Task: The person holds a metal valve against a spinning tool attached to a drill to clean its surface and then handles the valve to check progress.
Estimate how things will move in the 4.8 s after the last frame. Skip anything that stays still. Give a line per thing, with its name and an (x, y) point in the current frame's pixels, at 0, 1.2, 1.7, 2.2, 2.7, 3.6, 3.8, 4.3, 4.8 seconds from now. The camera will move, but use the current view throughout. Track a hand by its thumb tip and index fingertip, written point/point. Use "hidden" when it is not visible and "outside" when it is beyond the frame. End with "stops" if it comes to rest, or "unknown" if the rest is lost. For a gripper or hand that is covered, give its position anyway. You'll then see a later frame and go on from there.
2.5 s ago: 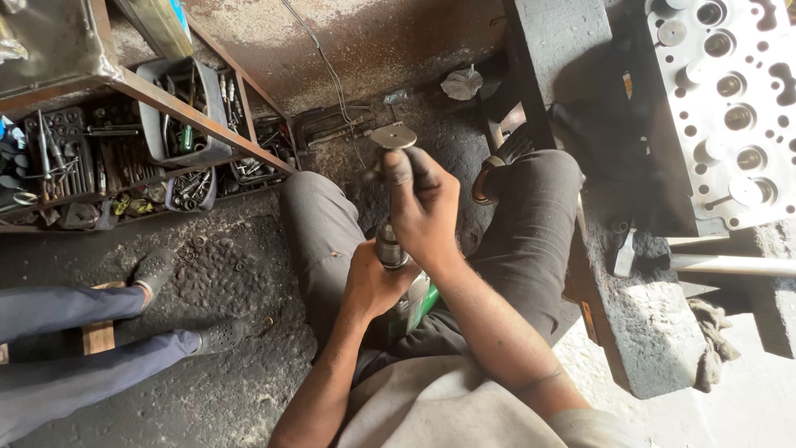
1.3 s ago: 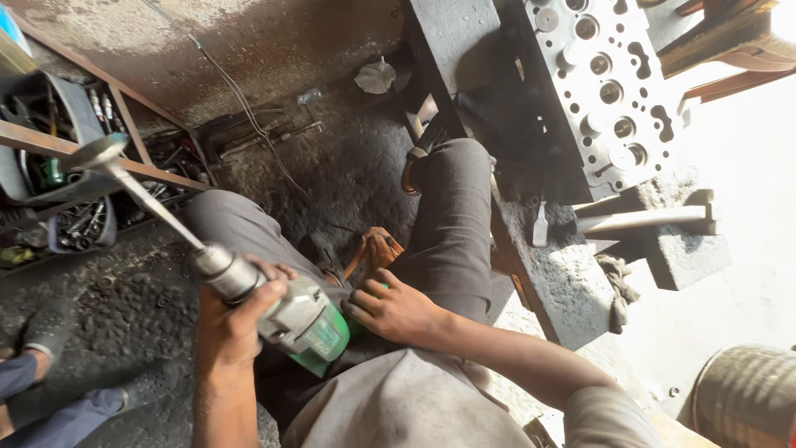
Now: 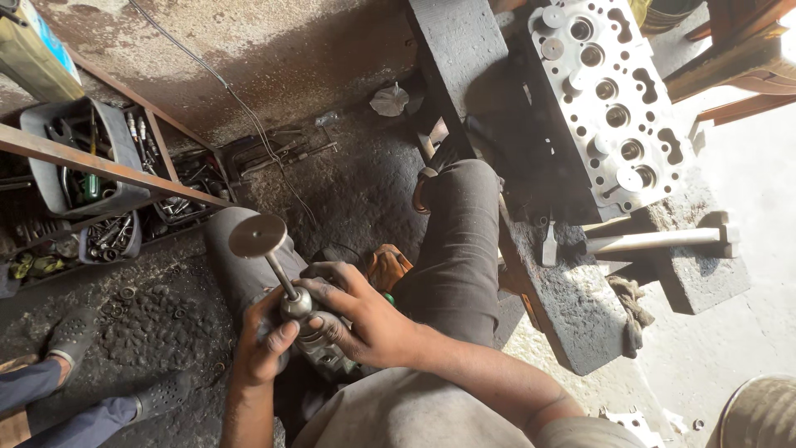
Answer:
green and silver electric drill: (323, 342) (333, 344) (346, 348) (344, 358) (345, 357) (317, 351) (312, 351) (318, 353) (321, 357)
metal engine valve: (259, 236) (233, 270) (265, 295) (273, 322) (261, 332) (244, 234) (243, 229) (244, 206) (237, 225)
left hand: (290, 328)/(311, 287) (311, 337)/(321, 325) (327, 354)/(334, 321) (332, 368)/(339, 344) (327, 378)/(334, 364) (316, 321)/(315, 313) (317, 322)/(310, 313) (315, 288)/(310, 292) (312, 311)/(297, 296)
right hand: (313, 330)/(299, 282) (479, 209)/(466, 177) (470, 170)/(467, 150) (481, 130)/(490, 127) (502, 172)/(498, 153) (303, 379)/(295, 311) (302, 381)/(297, 314) (299, 362)/(298, 323) (324, 344)/(304, 284)

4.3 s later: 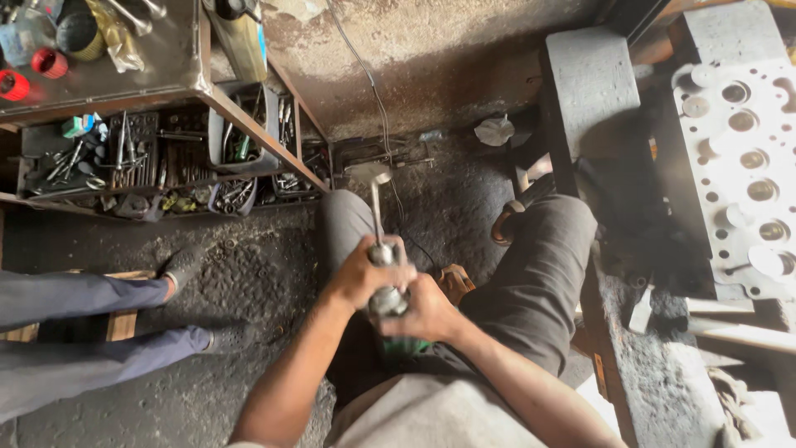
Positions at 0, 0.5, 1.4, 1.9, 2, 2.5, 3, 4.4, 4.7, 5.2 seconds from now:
green and silver electric drill: (396, 317) (400, 318) (425, 320) (425, 324) (425, 324) (427, 327) (434, 318) (426, 314) stops
metal engine valve: (371, 175) (364, 188) (476, 163) (494, 181) (495, 182) (498, 233) (566, 205) (739, 181) (734, 181) (723, 182)
metal engine valve: (721, 146) (721, 146) (721, 146) (721, 146) (721, 146) (721, 146) (721, 146) (721, 146) (735, 134) (782, 68)
left hand: (410, 258)/(404, 261) (403, 276)/(392, 261) (441, 314)/(432, 297) (439, 309)/(430, 293) (438, 308)/(429, 293) (438, 306)/(431, 292) (433, 297)/(426, 287) (415, 282)/(410, 273) (417, 280)/(413, 274) (430, 282)/(423, 275)
right hand: (375, 321)/(381, 289) (411, 303)/(405, 249) (502, 202)/(466, 192) (528, 216)/(492, 209) (526, 217)/(491, 210) (502, 246)/(493, 227) (573, 208)/(592, 196) (716, 175)/(749, 158) (704, 140)/(726, 131) (733, 102)/(739, 93)

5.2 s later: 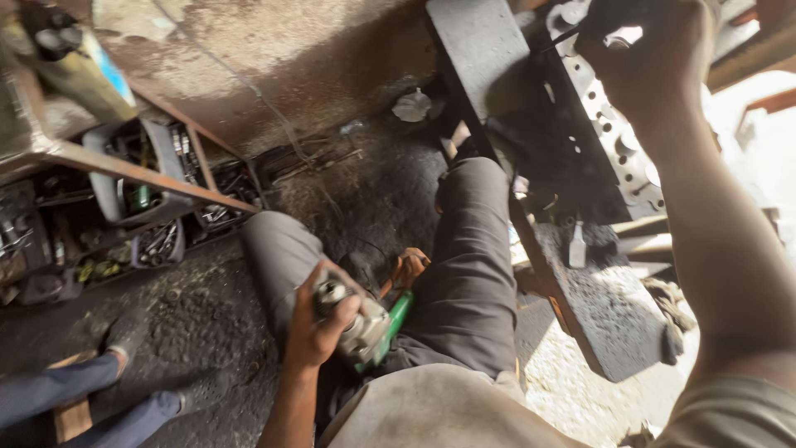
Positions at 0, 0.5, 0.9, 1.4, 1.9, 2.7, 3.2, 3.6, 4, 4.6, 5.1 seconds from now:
green and silver electric drill: (363, 329) (356, 343) (354, 343) (340, 343) (324, 336) (336, 324) (335, 317) (342, 288) (345, 278) (348, 291) (351, 307)
metal engine valve: (595, 25) (330, 300) (268, 314) (270, 235) (140, 248) (191, 214) (209, 181) (262, 154) (272, 147) (322, 123) (322, 128)
left hand: (356, 299)/(351, 292) (368, 315)/(358, 304) (367, 322)/(358, 306) (351, 312)/(341, 300) (273, 303)/(270, 299) (311, 287)/(304, 280) (302, 299)/(310, 264) (316, 221)/(322, 229) (318, 204)/(324, 215) (345, 238)/(344, 239) (353, 270)/(354, 259)
right hand: (601, 48)/(604, 39) (397, 286)/(396, 228) (376, 279)/(366, 235) (364, 286)/(344, 212) (400, 330)/(379, 319) (398, 325)/(384, 316) (391, 326)/(388, 319) (395, 339)/(391, 316) (391, 331)/(396, 309) (483, 264)/(481, 244) (573, 227)/(567, 213)

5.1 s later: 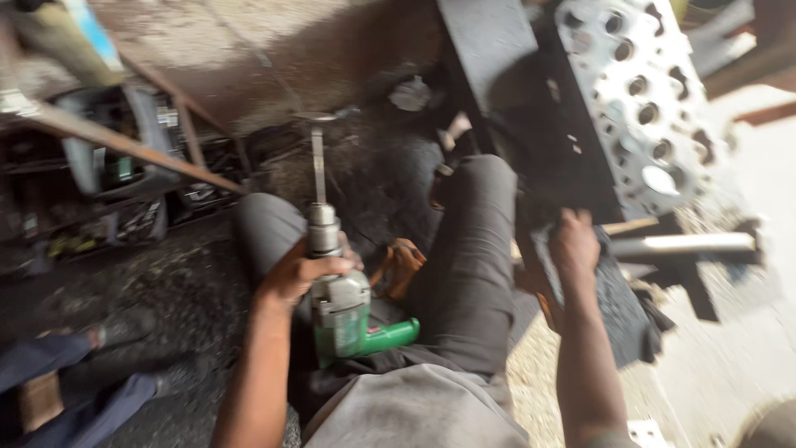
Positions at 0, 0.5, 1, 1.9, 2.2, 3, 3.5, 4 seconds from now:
green and silver electric drill: (341, 305) (339, 317) (334, 324) stops
metal engine valve: (315, 118) (336, 120) (332, 131) stops
small dark piece of sandpaper: hidden (387, 82) (308, 132) (302, 141) stops
left hand: (344, 267)/(345, 256) (351, 278)/(355, 270) (351, 281)/(352, 278) stops
right hand: (566, 228)/(561, 214) (415, 80)/(383, 70) (302, 134)/(289, 130) (304, 136)/(291, 139) (305, 137)/(295, 136) (305, 133)/(297, 136) (308, 133)/(301, 135) (310, 130)/(304, 136)

